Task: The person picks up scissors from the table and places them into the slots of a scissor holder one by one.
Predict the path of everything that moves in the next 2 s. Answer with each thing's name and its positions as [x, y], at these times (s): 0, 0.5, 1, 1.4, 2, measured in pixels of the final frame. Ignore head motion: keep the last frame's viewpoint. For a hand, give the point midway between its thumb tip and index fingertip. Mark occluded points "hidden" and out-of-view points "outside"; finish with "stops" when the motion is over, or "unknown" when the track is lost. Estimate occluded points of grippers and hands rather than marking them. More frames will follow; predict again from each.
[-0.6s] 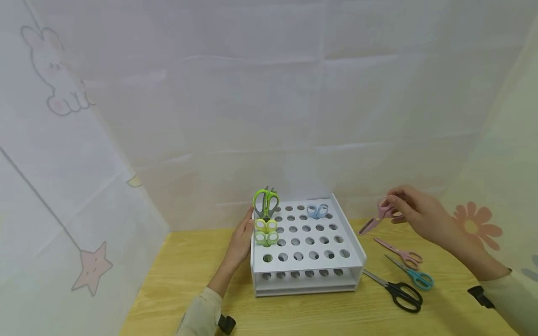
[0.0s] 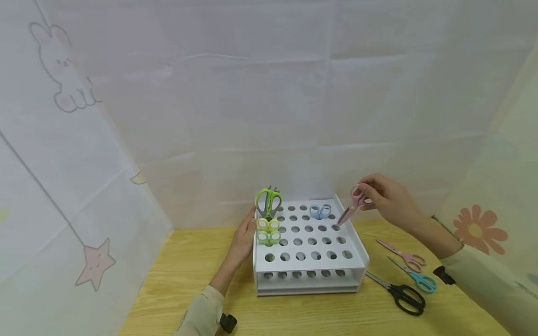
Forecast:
small pink scissors: [353, 206] [336, 210] [325, 219] [322, 223] [322, 223]
right hand: [365, 188] [347, 195] [331, 209] [327, 215] [326, 221]

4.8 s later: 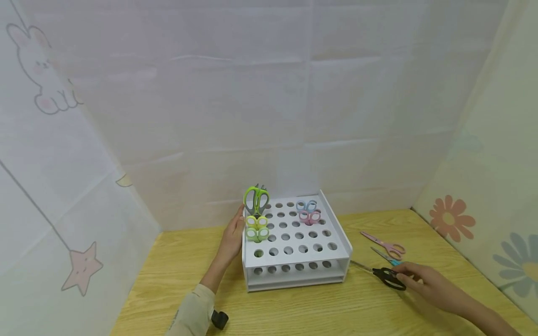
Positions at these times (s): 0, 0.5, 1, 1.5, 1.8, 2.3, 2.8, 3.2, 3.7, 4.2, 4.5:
large black scissors: [381, 273] [390, 259] [396, 228] [382, 212] [358, 217] [337, 218] [320, 221] [318, 224] [314, 226] stops
right hand: [401, 276] [406, 251] [418, 220] [404, 202] [376, 206] [349, 206] [323, 213] [317, 216] [313, 220] [308, 218] [308, 216]

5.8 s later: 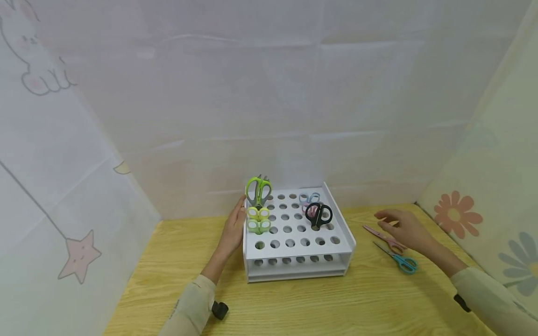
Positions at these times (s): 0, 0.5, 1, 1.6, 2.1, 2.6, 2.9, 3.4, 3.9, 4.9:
light pink scissors: [388, 241] [388, 241] [388, 241] [388, 240] [389, 236] [389, 228] [389, 225] [386, 211] [380, 201] [330, 204]
right hand: [383, 222] [408, 239] [409, 245] [407, 246] [408, 240] [405, 224] [405, 221] [403, 209] [402, 201] [350, 202]

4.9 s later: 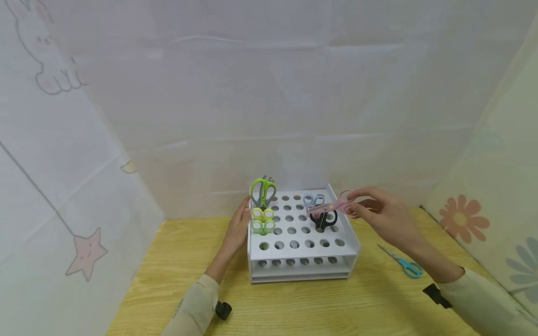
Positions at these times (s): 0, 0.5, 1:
light pink scissors: [335, 205] [312, 219] [303, 220]
right hand: [356, 204] [327, 216] [311, 214]

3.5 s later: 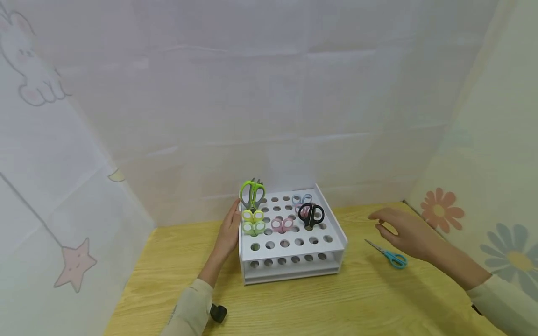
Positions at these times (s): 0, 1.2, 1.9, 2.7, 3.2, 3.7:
teal-handled scissors: [390, 257] [390, 257] [397, 244] [395, 217] [351, 216] [315, 224]
right hand: [380, 226] [402, 273] [410, 243] [414, 208] [365, 205] [324, 214]

